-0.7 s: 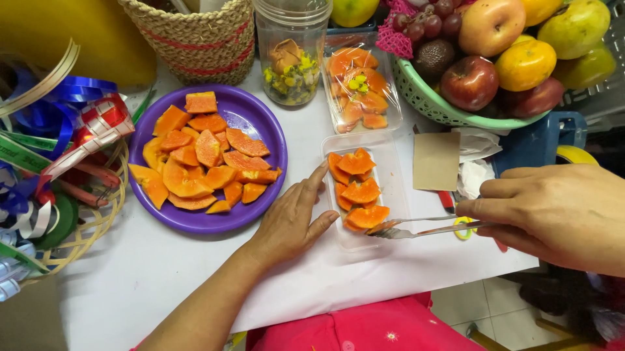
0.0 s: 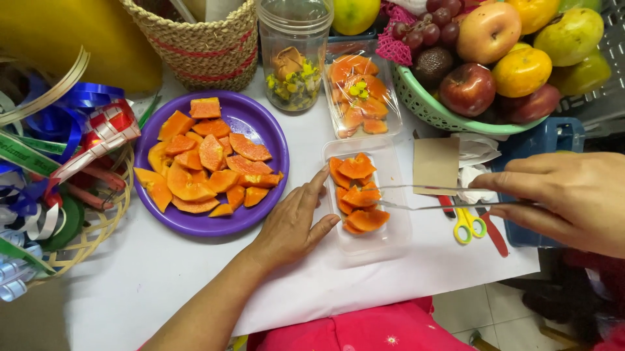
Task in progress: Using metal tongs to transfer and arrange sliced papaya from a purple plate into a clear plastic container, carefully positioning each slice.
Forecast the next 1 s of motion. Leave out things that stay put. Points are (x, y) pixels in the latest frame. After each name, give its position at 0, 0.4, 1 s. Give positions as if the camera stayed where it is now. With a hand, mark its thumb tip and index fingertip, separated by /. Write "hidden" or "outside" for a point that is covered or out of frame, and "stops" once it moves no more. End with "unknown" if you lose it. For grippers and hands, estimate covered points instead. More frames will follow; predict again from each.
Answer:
metal tongs: (454, 198) (448, 180) (417, 98)
left hand: (337, 219)/(325, 169) (337, 219)/(325, 167) (346, 281)/(329, 244)
right hand: (495, 213)/(471, 183) (491, 203)/(469, 169) (440, 150)/(436, 126)

